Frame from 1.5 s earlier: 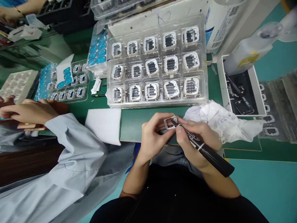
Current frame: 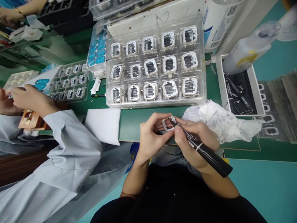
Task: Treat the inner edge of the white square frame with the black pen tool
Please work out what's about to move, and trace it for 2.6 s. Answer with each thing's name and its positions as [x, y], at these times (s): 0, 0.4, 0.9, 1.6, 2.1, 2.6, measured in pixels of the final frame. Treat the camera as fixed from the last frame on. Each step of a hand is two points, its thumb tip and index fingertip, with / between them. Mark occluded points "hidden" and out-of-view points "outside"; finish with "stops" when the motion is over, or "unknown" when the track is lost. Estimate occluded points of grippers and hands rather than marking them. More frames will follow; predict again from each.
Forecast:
white square frame: [169, 123] [169, 123] [169, 123] [170, 123] [172, 125] [129, 67]
black marker pen: [202, 149] [205, 154] [202, 151] [203, 149] [217, 153] [212, 152]
left hand: [180, 129]/[171, 117] [180, 135]/[169, 116] [182, 133]/[171, 116] [182, 132]/[172, 116] [185, 134]/[174, 118] [136, 73]/[131, 59]
right hand: [174, 128]/[177, 128] [175, 132]/[177, 132] [174, 131]/[179, 131] [176, 131]/[181, 131] [189, 129]/[193, 128] [186, 129]/[194, 128]

